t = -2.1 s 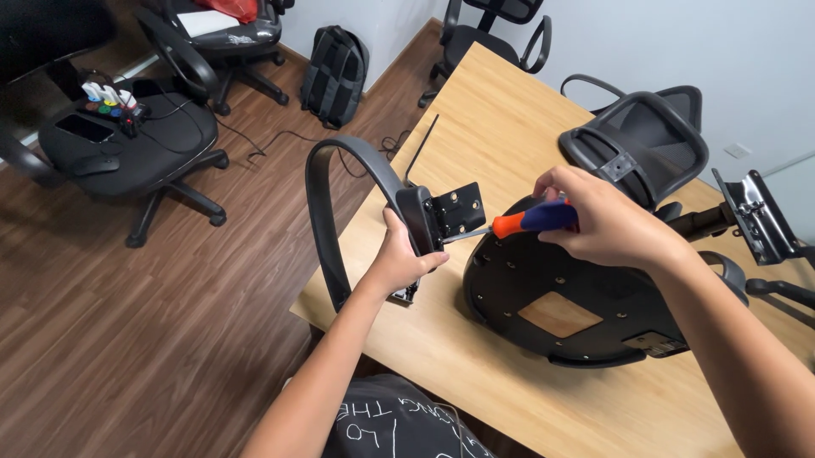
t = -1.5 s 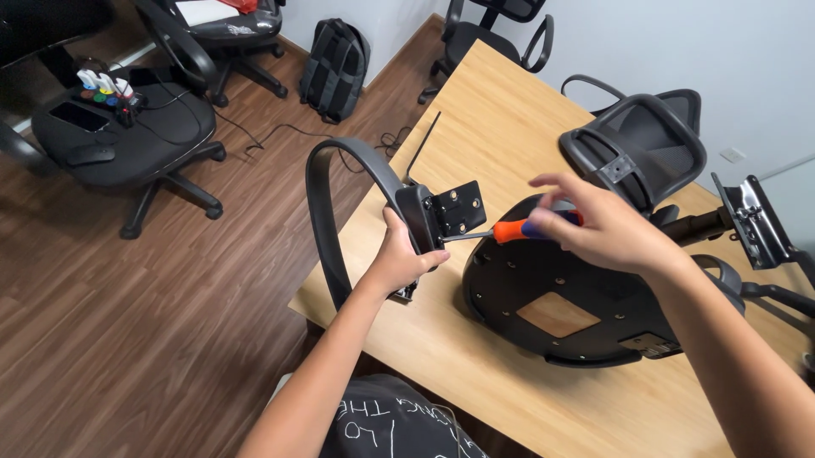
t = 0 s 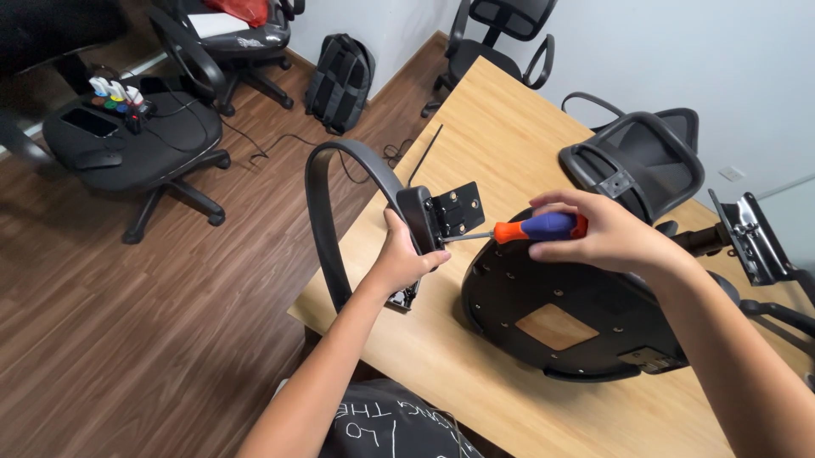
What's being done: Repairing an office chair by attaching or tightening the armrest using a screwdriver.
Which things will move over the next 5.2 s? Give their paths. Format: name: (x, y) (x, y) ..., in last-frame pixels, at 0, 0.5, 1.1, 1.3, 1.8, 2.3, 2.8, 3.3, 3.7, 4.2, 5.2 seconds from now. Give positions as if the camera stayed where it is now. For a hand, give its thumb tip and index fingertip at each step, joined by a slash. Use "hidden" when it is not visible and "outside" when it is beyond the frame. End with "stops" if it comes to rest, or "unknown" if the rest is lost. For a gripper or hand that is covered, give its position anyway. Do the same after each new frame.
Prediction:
orange and blue screwdriver: (513, 230) (513, 225) (513, 226) (515, 228) (510, 242) (513, 249) (514, 245) (510, 247) (510, 252) (509, 252) (507, 213)
left hand: (448, 252)/(412, 215) (449, 252)/(413, 214) (449, 250)/(413, 213) (450, 249)/(414, 206) (449, 260)/(410, 216) (448, 269)/(412, 222) (452, 264)/(413, 219) (454, 262)/(416, 217) (453, 265)/(414, 211) (450, 260)/(406, 207) (450, 257)/(414, 208)
right hand: (532, 241)/(536, 212) (542, 239)/(544, 200) (547, 233)/(530, 207) (552, 211)/(548, 220) (535, 245)/(544, 233) (536, 262)/(557, 240) (535, 246)/(542, 235) (531, 253)/(525, 235) (528, 266)/(524, 249) (515, 264)/(522, 248) (512, 226)/(520, 214)

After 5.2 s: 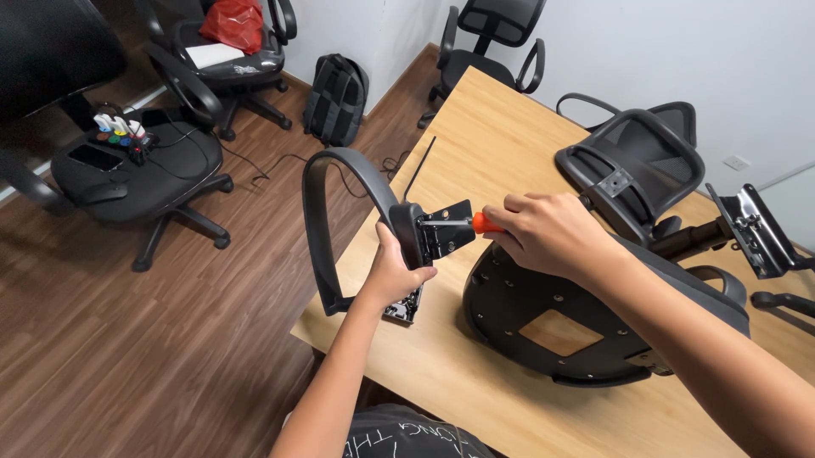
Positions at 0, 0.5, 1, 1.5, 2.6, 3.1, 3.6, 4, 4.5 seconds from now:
black loop armrest with metal bracket: (382, 202) (383, 201) (375, 198) (376, 202) (454, 165) (513, 191) (522, 192) (522, 199) (528, 198)
orange and blue screwdriver: (481, 223) (483, 223) (485, 219) (476, 231) (517, 229) (561, 256) (544, 267) (527, 274) (535, 273)
left hand: (436, 268)/(398, 223) (435, 269)/(389, 216) (416, 270)/(374, 212) (403, 249)/(391, 221) (470, 253)/(462, 199) (516, 267)/(516, 213) (512, 263)/(520, 211) (507, 261)/(520, 214) (507, 261)/(513, 218)
right hand: (487, 235)/(495, 222) (491, 239)/(496, 223) (492, 238)/(493, 221) (473, 238)/(469, 244) (502, 245)/(511, 233) (551, 263)/(560, 257) (542, 279)/(550, 262) (532, 289)/(537, 280) (536, 287)/(534, 280)

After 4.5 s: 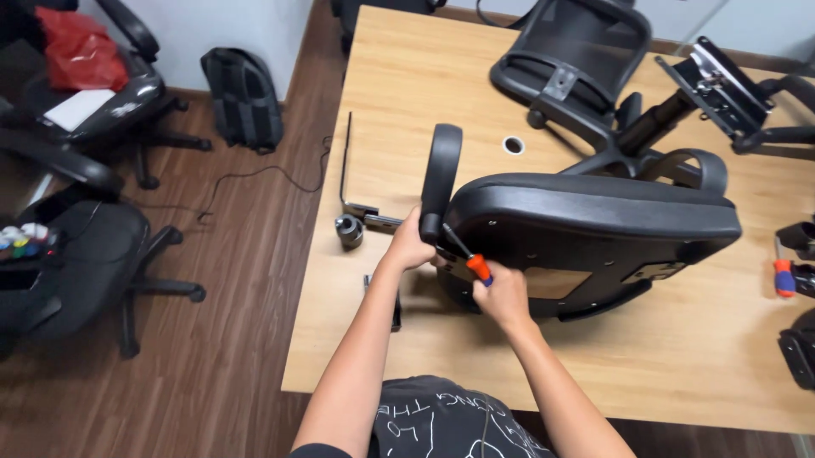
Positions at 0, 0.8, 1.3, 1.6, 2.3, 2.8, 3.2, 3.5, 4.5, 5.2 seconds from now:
left hand: (442, 263)/(433, 210) (387, 310)/(387, 300) (382, 305)/(386, 299) (381, 301)/(385, 297) (446, 259)/(446, 254) (447, 254)/(447, 248) (450, 253)/(446, 249) (457, 254)/(449, 248) (454, 252)/(445, 250) (457, 260)/(447, 247)
right hand: (480, 279)/(477, 271) (477, 267)/(477, 262) (476, 269)/(478, 263) (477, 269)/(478, 263) (473, 264)/(484, 269) (476, 264)/(484, 264) (477, 264)/(483, 261) (483, 268)/(484, 258) (474, 262)/(486, 257) (476, 262)/(485, 255)

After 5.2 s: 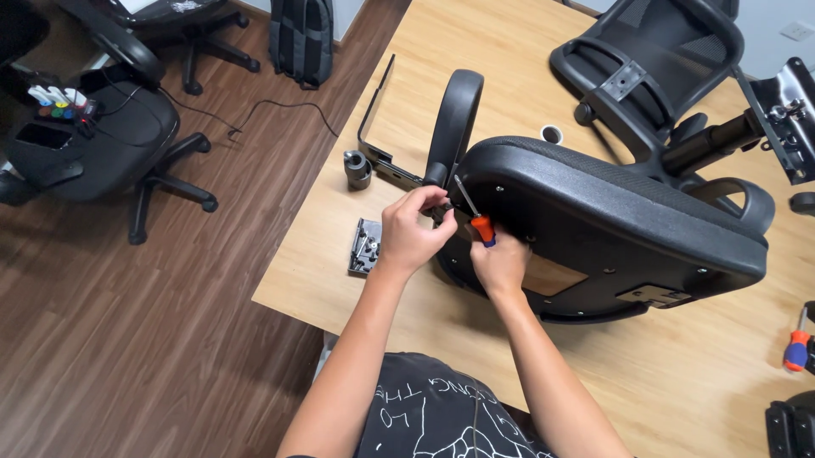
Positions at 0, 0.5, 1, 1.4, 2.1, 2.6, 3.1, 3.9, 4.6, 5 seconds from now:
small metal screw: (450, 204) (451, 204) (366, 233) hidden hidden hidden hidden hidden hidden hidden
small metal screw: hidden hidden hidden hidden (378, 238) (393, 213) (432, 220) (444, 211) hidden hidden
left hand: (449, 211)/(443, 194) (455, 210)/(448, 191) (366, 237)/(361, 231) (367, 256)/(372, 248) (376, 238)/(369, 236) (394, 222)/(397, 205) (431, 227)/(430, 218) (445, 213)/(441, 202) (399, 187)/(413, 187) (401, 186)/(413, 190)

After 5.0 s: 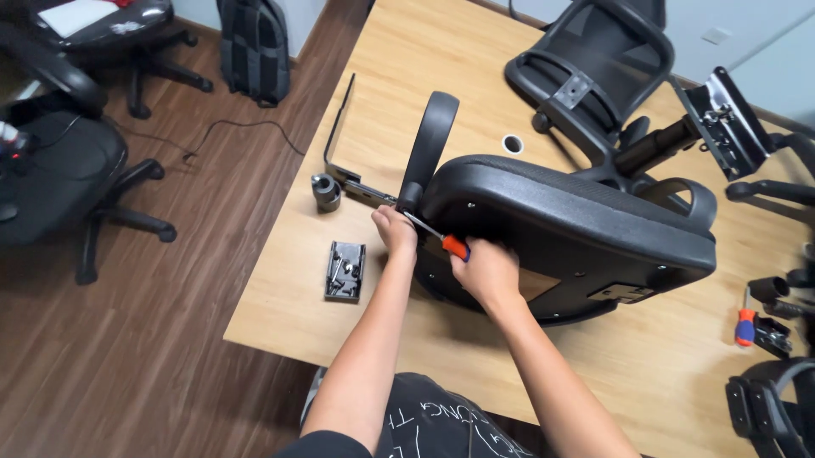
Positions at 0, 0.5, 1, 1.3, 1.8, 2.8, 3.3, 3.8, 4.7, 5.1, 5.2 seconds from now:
black loop armrest with metal bracket: (429, 150) (421, 139) (413, 155) (418, 155) (405, 160) (413, 170) stops
orange and blue screwdriver: (452, 244) (518, 127) (436, 125) (426, 130) (425, 131) (429, 136) (427, 140) stops
small metal screw: hidden hidden hidden hidden (408, 239) (450, 256) (452, 254) (455, 260) (452, 251) stops
left hand: (381, 205)/(392, 207) (376, 199)/(386, 202) (385, 199)/(392, 203) (389, 200)/(395, 206) (402, 239)/(399, 236) (452, 256)/(442, 249) (455, 253)/(449, 250) (457, 257)/(453, 254) (451, 260)/(454, 253) (449, 252)/(443, 247) (448, 253)/(443, 247)
right hand: (454, 252)/(468, 249) (497, 142)/(517, 135) (447, 131)/(411, 112) (461, 123)/(411, 124) (450, 118)/(409, 123) (454, 123)/(413, 130) stops

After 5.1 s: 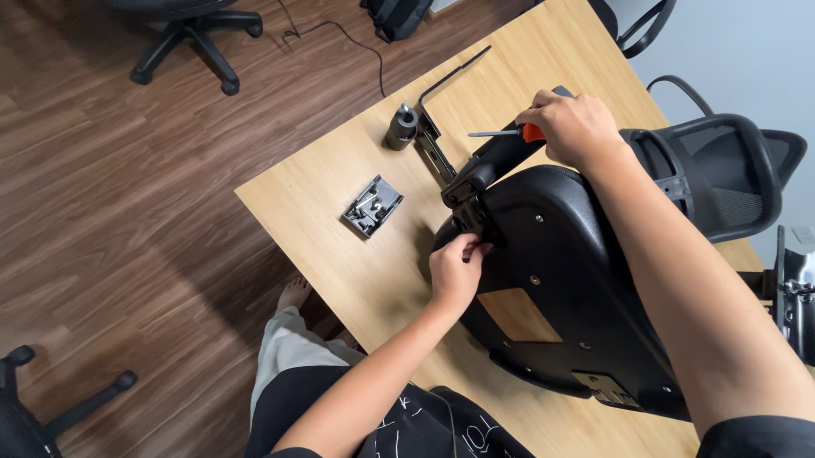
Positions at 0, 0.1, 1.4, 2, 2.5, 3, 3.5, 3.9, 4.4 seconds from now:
left hand: (482, 245)/(479, 237) (480, 245)/(480, 237) (486, 248)/(483, 238) (483, 249)/(485, 241) (481, 251)/(486, 244) (382, 212)/(383, 201) (379, 219)/(385, 210) (387, 221)/(383, 214) (415, 208)/(411, 198)

